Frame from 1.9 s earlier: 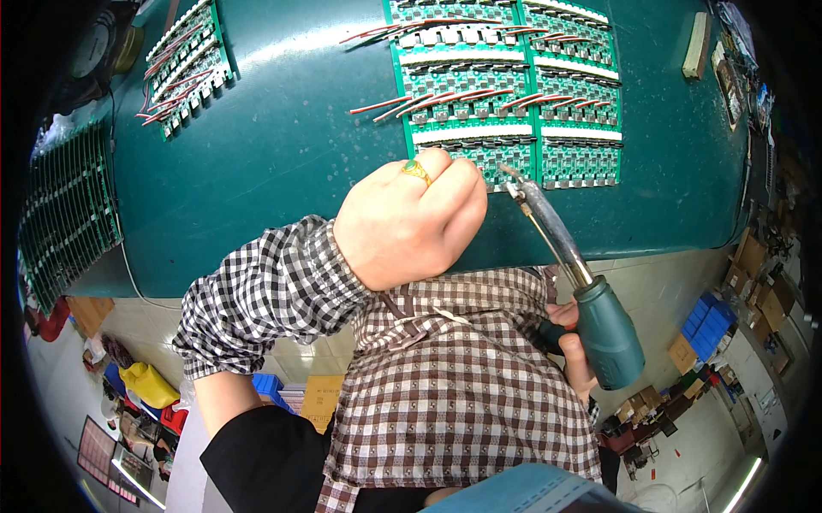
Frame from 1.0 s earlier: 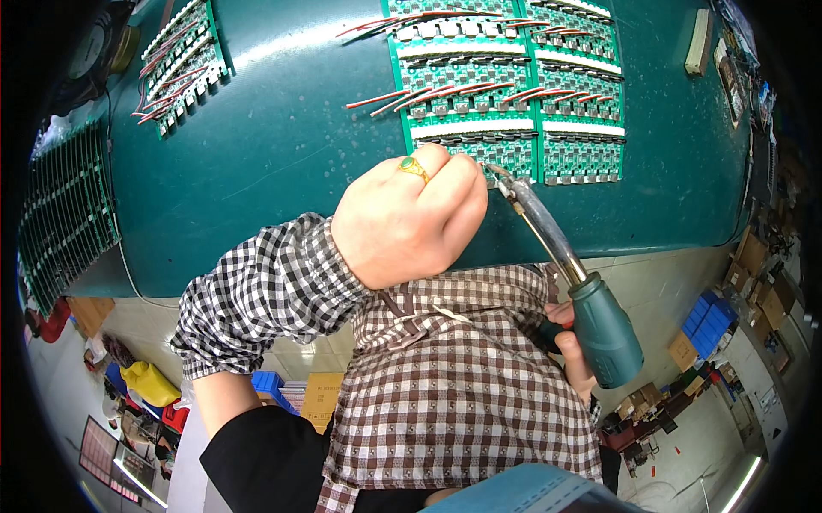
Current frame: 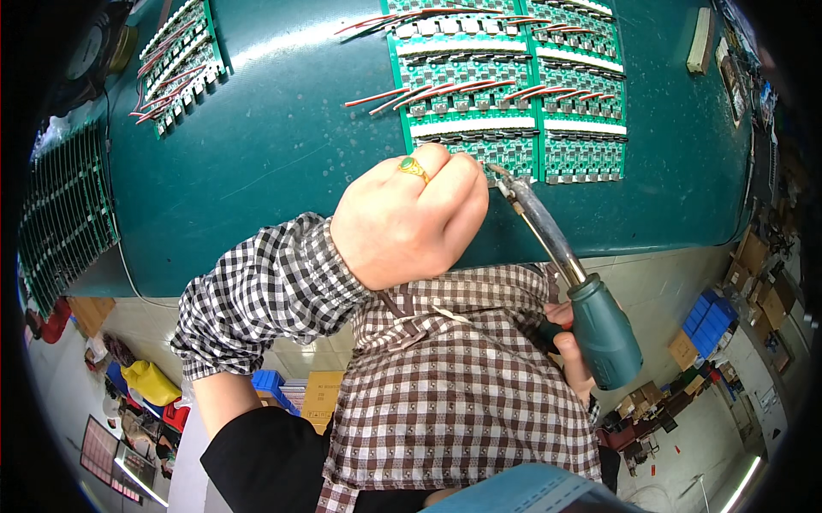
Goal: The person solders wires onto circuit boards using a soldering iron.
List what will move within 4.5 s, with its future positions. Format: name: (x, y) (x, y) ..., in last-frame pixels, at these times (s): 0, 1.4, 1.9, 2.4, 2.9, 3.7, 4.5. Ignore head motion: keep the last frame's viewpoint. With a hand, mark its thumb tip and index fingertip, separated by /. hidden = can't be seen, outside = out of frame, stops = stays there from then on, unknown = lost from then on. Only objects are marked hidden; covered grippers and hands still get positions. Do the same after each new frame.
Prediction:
green soldering gun: (590, 296) (687, 195) (680, 188) (684, 202) (698, 203) (715, 215) (643, 303)
left hand: (442, 203)/(473, 170) (364, 134)/(394, 100) outside outside outside outside (431, 209)/(466, 174)
right hand: (539, 337)/(554, 309) (694, 223)/(660, 188) (689, 218)/(651, 180) (688, 225)/(653, 188) (707, 231)/(670, 193) (720, 243)/(686, 200) (614, 350)/(601, 286)

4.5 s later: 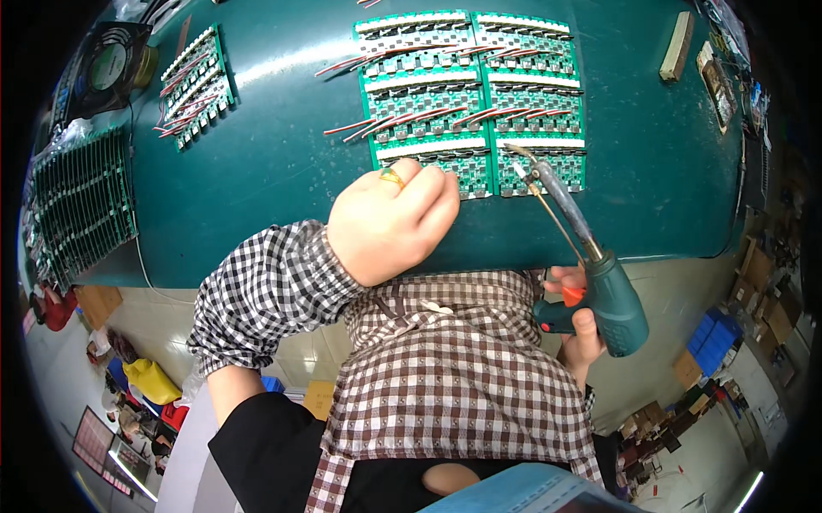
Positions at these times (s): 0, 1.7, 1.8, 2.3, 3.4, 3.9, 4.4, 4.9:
green soldering gun: (605, 276) (581, 294) (581, 294) (576, 296) (574, 296) stops
right hand: (580, 315)/(569, 265) (534, 336)/(550, 302) (534, 336)/(550, 303) (529, 337)/(543, 309) (526, 338)/(538, 310) (522, 334)/(536, 308) stops

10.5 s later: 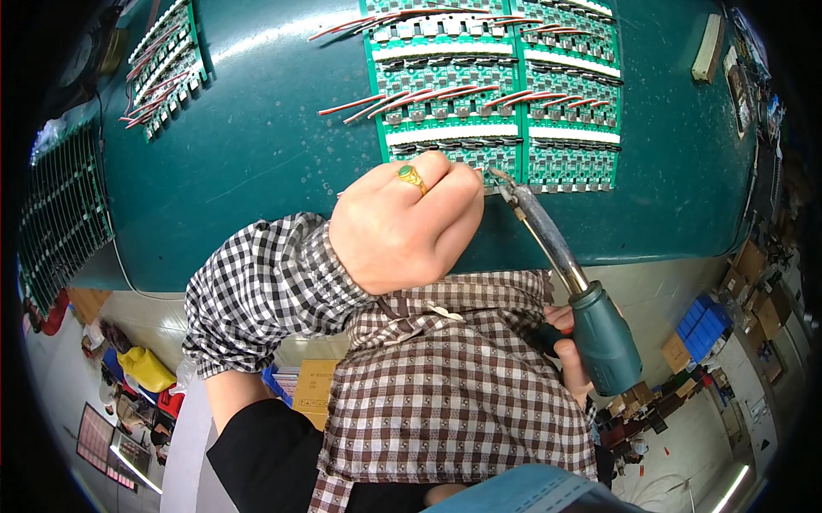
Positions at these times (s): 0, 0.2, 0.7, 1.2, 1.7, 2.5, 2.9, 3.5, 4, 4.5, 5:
green soldering gun: (591, 304) (588, 304) (587, 303) (597, 302) (770, 286) (619, 298) (596, 301) (591, 304) stops
left hand: (441, 215)/(473, 179) (438, 216)/(472, 179) (438, 215)/(472, 179) (445, 213)/(479, 176) (419, 206)/(452, 176) (431, 197)/(469, 172) (435, 210)/(470, 176) (441, 212)/(472, 177) stops
right hand: (536, 345)/(556, 313) (535, 346)/(553, 313) (533, 345)/(553, 311) (543, 346)/(559, 311) (757, 251)/(758, 235) (592, 345)/(588, 291) (541, 347)/(559, 302) (539, 344)/(556, 307) stops

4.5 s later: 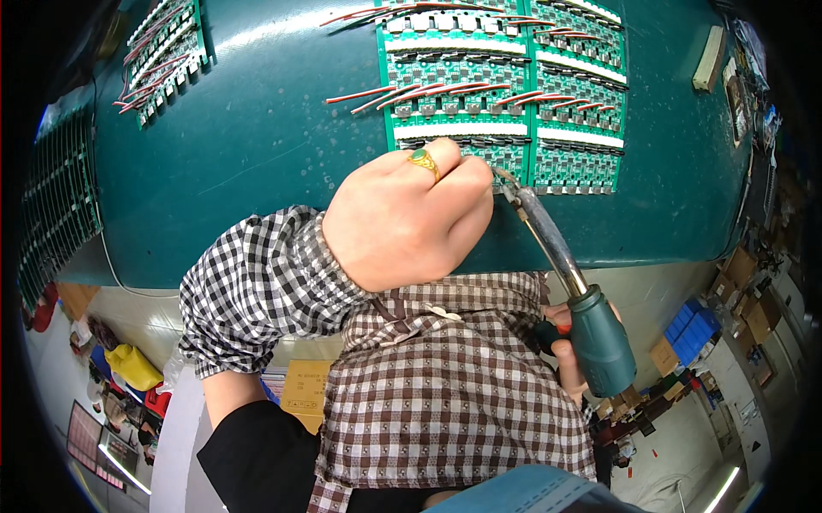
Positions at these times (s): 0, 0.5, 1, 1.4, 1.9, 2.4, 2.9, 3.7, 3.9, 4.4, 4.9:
left hand: (448, 211)/(479, 176) (448, 211)/(479, 176) (446, 213)/(479, 176) (442, 213)/(478, 176) (443, 207)/(477, 173) (451, 176)/(472, 166) (455, 167)/(468, 166) stops

